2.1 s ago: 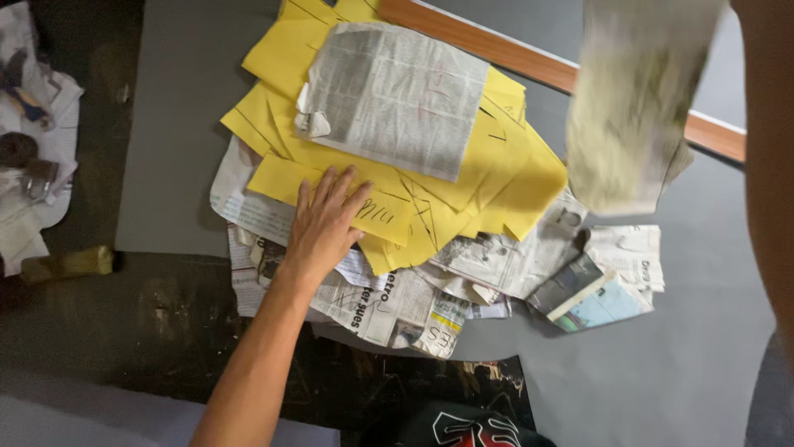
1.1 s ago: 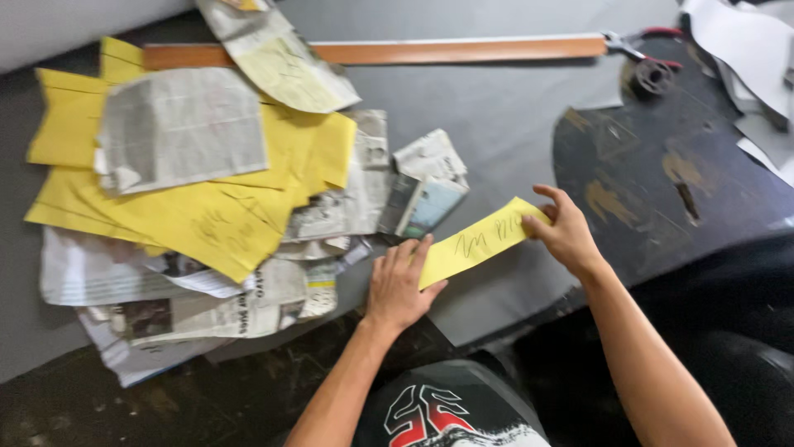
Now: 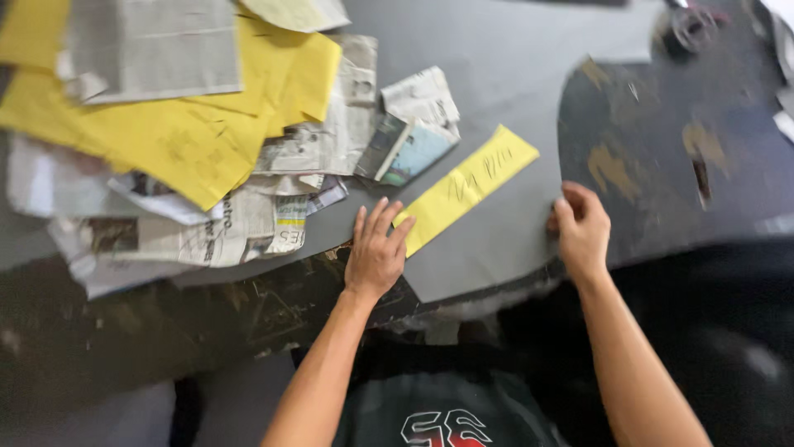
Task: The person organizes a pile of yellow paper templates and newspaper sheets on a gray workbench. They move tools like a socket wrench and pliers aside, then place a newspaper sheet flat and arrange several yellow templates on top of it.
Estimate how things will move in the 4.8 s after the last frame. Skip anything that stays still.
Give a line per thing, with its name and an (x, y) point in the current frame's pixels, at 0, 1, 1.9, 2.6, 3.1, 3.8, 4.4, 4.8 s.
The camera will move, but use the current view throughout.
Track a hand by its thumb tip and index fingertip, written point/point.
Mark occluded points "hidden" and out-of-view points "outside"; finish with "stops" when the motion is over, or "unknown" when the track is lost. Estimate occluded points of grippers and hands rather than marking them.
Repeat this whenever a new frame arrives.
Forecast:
small yellow paper strip: (465, 189) (443, 208) stops
wide gray newspaper sheet with red writing: (155, 47) (155, 47) (126, 21) (176, 76) (176, 76) (94, 29) outside outside
long curved yellow template: (155, 143) (155, 143) (66, 98) (137, 163) (137, 163) (63, 122) (36, 96) (6, 82)
folded rectangular yellow template: (285, 75) (285, 75) (239, 86) (263, 115) (263, 115) (228, 85) (177, 113) (152, 111)
pile of newspaper templates: (198, 217) (180, 190) (152, 202) (63, 197) (63, 197) (19, 192) (47, 181) outside
partly unrolled roll of gray vinyl: (496, 75) (496, 75) (496, 75) outside outside outside stops
left hand: (402, 237)/(409, 215) (186, 190)/(135, 160) (161, 181)/(120, 147) (100, 239)/(63, 230) (136, 225)/(112, 214) (151, 225)/(105, 199) (70, 190)/(15, 150) outside
right hand: (557, 201)/(561, 187) (366, 166)/(373, 125) (299, 40)/(296, 7) outside outside outside outside (371, 21)/outside

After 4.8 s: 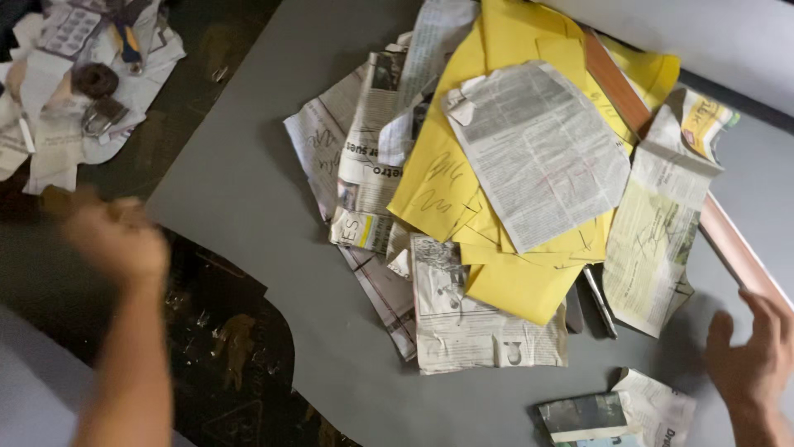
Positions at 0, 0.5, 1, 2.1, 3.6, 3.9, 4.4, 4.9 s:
curved newspaper template with yellow ad: (664, 217) (664, 217) (664, 217) (664, 217) (664, 217) (664, 217) (664, 217) (731, 203)
wide gray newspaper sheet with red writing: (540, 151) (540, 151) (540, 151) (564, 153) stops
long curved yellow template: (440, 168) (440, 168) (440, 168) (459, 172) stops
folded rectangular yellow template: (527, 267) (527, 267) (527, 267) (596, 233) (537, 257) stops
large yellow template with ruled lines: (627, 77) (627, 77) (627, 77) (627, 81) (644, 87) stops
pile of newspaper templates: (397, 230) (397, 230) (397, 230) (404, 235) (380, 246) stops
metal socket wrench: (599, 302) (599, 302) (599, 302) (629, 276) outside outside outside outside
flat dark pointed metal piece: (574, 310) (574, 310) (574, 310) hidden (623, 322) (631, 307) (781, 359) outside
left hand: (132, 208)/(105, 198) (112, 169)/(81, 173) (456, 298)/(445, 257) (509, 287)/(532, 257) (619, 332)/(659, 307) (642, 329)/(642, 294) outside (616, 316)/(618, 281)
right hand: (727, 310)/(748, 299) (670, 305)/(691, 280) (637, 301)/(663, 266) (636, 307)/(647, 287) outside outside outside (780, 288)/outside

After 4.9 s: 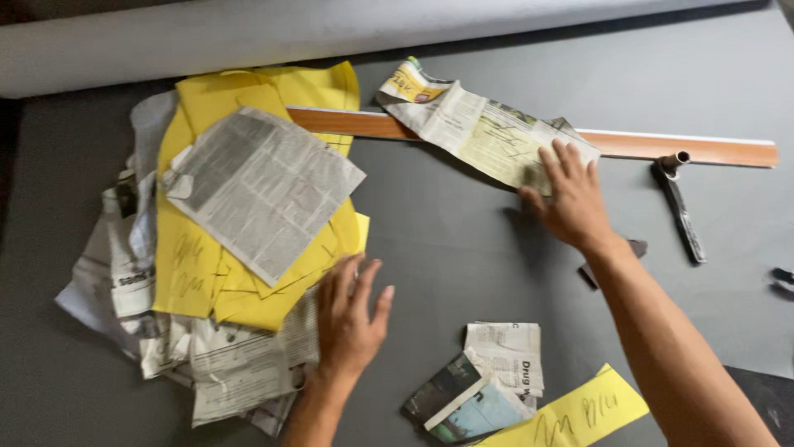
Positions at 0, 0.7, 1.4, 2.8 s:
curved newspaper template with yellow ad: (486, 132) (440, 226) (433, 225) (433, 225)
wide gray newspaper sheet with red writing: (263, 192) (246, 205) (245, 219) (329, 180)
long curved yellow template: (184, 248) (149, 265) (159, 260) (209, 293)
folded rectangular yellow template: (304, 273) (306, 268) (302, 291) (278, 209)
large yellow template with ruled lines: (304, 102) (292, 122) (249, 133) (249, 133)
pile of newspaper templates: (180, 335) (194, 338) (188, 346) (145, 350)
left hand: (391, 290)/(376, 261) (325, 324)/(296, 292) (219, 295)/(174, 279) (263, 393)/(260, 388)
right hand: (528, 186)/(546, 154) (428, 303)/(426, 266) (294, 316)/(283, 265) (381, 222)/(380, 209)

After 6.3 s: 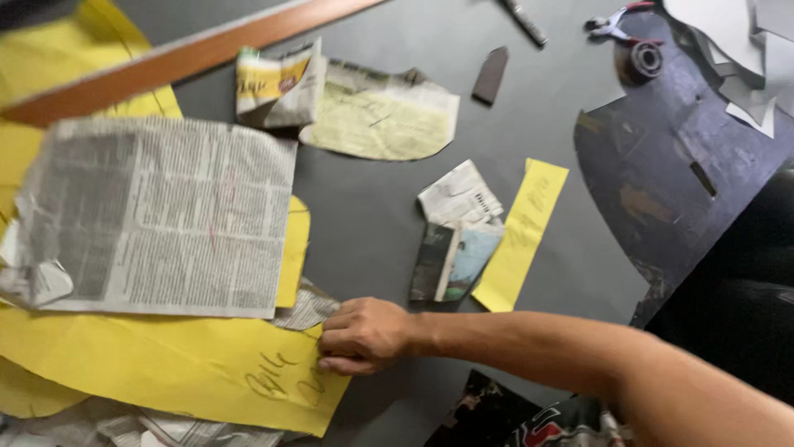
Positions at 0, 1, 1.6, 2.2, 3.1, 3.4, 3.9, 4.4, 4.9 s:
long newspaper strip with blue photo: (455, 236) (455, 236) (455, 236) (445, 275) (553, 385) (497, 415) (417, 385) (403, 355) (618, 304)
padlock with bearing weight: hidden (613, 243) (571, 81) (695, 142) stops
left hand: (100, 375)/(32, 385) (563, 296)/(512, 255) (421, 343)/(386, 330) (407, 343)/(401, 337) (481, 416)/(465, 410) (322, 359)/(296, 342) outside outside outside
right hand: (324, 369)/(331, 357) (529, 191)/(513, 196) (571, 52)/(578, 43) (467, 266)/(446, 232) (581, 326)/(488, 283) (537, 401)/(465, 354) (531, 290)/(508, 278) (501, 178)/(495, 173) (518, 56)/(510, 38)

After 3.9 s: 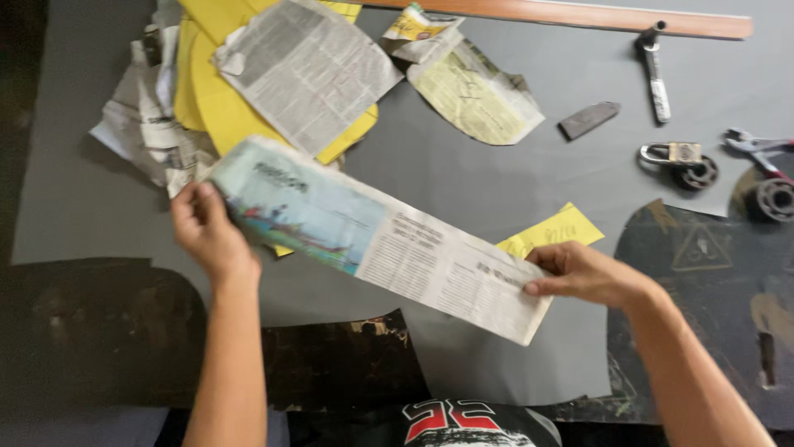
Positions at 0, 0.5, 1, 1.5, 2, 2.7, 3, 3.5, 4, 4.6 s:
long newspaper strip with blue photo: (375, 238) (369, 185) (533, 250) (512, 273) (508, 257) (493, 82) (472, 108) stops
wide gray newspaper sheet with red writing: (310, 75) (310, 75) (310, 75) (310, 75) (310, 75) (310, 75) (310, 75) (293, 63) outside (305, 139)
folded rectangular yellow template: (350, 132) (350, 132) (350, 132) (350, 132) (350, 132) (350, 132) (350, 132) outside outside (366, 195)
left hand: (202, 184)/(200, 181) (165, 203)/(162, 202) (432, 403)/(431, 397) (494, 395)/(504, 385) (467, 307)/(466, 280) (408, 253)/(398, 222) (331, 180)/(294, 142) (327, 142)/(315, 125) (187, 73)/(190, 67) (386, 264)/(379, 263)
right hand: (528, 290)/(520, 277) (567, 189)/(569, 187) (657, 94)/(662, 76) (584, 190)/(583, 173) (526, 234)/(541, 195) (552, 86)/(582, 39) (501, 186)/(515, 140) (482, 211)/(491, 170) (471, 155)/(485, 111) (434, 226)/(430, 211)

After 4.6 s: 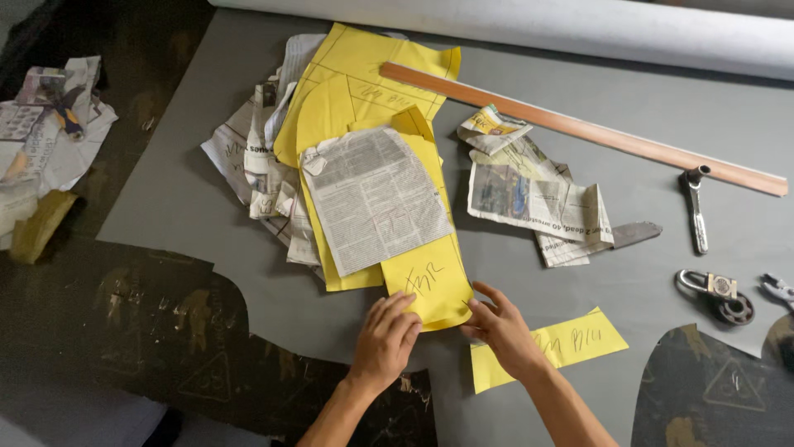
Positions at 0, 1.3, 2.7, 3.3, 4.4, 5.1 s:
wide gray newspaper sheet with red writing: (376, 199) (376, 199) (467, 269) (492, 330) (460, 280) (647, 301)
folded rectangular yellow template: (419, 255) (539, 189) stops
left hand: (420, 323)/(415, 320) (376, 255)/(350, 223) (469, 370)/(474, 356) (487, 413)/(484, 336) (331, 225)/(319, 207) (409, 299)/(426, 282)
right hand: (474, 299)/(473, 284) (612, 234)/(648, 213) (564, 322)/(515, 307) (537, 336)/(539, 323) (608, 322)/(611, 306) outside

